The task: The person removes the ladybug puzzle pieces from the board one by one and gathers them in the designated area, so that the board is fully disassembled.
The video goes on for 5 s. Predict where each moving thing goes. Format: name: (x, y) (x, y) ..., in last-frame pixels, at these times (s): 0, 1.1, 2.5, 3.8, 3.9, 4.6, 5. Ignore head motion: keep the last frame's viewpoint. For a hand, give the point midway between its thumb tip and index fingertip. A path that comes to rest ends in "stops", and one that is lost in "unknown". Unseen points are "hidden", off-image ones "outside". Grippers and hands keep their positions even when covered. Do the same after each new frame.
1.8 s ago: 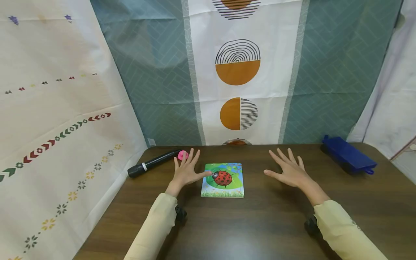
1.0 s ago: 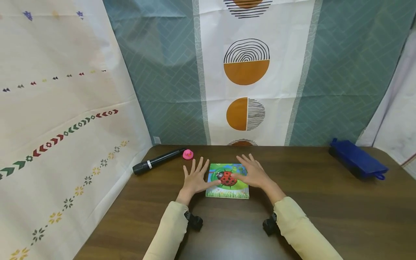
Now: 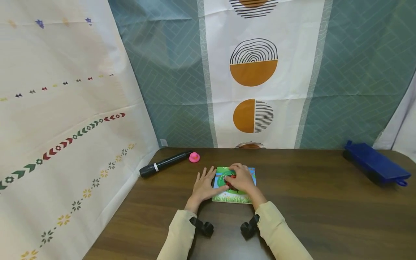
green corner puzzle piece: (223, 173) (223, 173) (223, 173) (239, 157) (243, 157) (281, 164) (277, 167)
right hand: (224, 173) (224, 172) (224, 171) (243, 157) (248, 156) (284, 160) (279, 161)

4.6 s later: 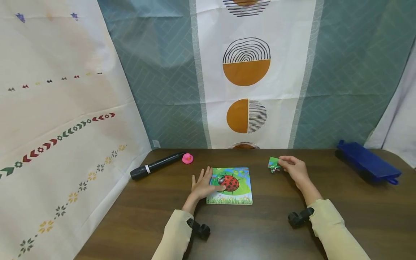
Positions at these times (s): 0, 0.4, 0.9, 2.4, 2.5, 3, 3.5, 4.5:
right hand: (278, 160) (272, 162) (272, 163) (223, 174) (223, 174) (222, 174) (224, 173) (227, 172)

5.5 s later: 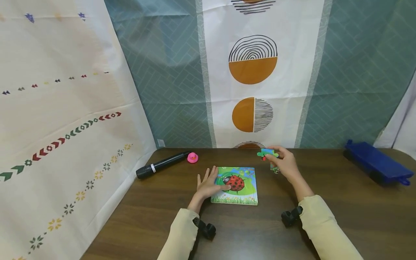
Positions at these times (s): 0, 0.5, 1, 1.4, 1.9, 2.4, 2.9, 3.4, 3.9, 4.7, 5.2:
blue, green and red edge puzzle piece: (267, 153) (297, 162) (295, 166) stops
right hand: (266, 151) (296, 158) (293, 163) (293, 165) (294, 164) (270, 161) (239, 177) (240, 180) (240, 179) (243, 175) (244, 172)

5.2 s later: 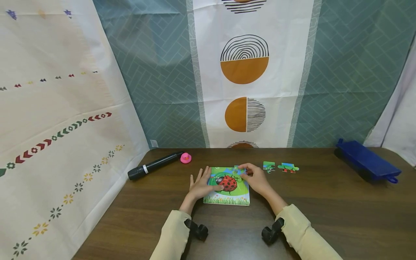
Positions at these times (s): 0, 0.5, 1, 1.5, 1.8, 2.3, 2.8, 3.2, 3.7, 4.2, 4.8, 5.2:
blue and green corner puzzle piece: (239, 172) (251, 160) (310, 162) (312, 170) stops
right hand: (237, 172) (250, 158) (310, 157) (312, 165) (310, 167) (310, 168) (310, 163) (290, 153) (232, 166) (220, 173) (217, 183) (216, 184)

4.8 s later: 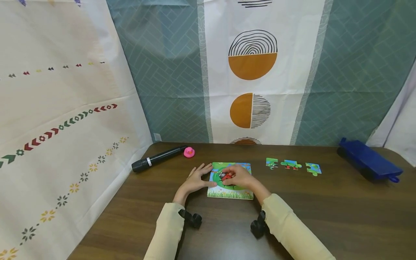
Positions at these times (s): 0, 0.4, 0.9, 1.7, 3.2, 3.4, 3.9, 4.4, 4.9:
green ladybug-head puzzle piece: (219, 178) (219, 178) (220, 177) (219, 176) (225, 163) (232, 159) (259, 158) (277, 170) (274, 174)
right hand: (220, 178) (219, 179) (220, 178) (219, 177) (227, 165) (234, 162) (261, 161) (281, 170) (277, 173)

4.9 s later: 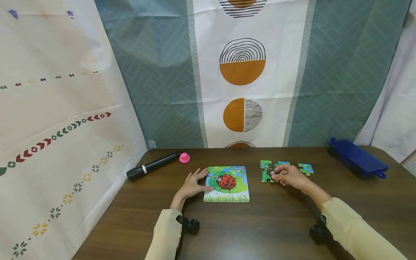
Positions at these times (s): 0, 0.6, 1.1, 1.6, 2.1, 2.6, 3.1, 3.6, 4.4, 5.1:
right hand: (271, 175) (270, 177) (270, 179) (271, 178) (265, 174) (238, 175) (227, 182) (227, 183) (228, 179) (235, 174)

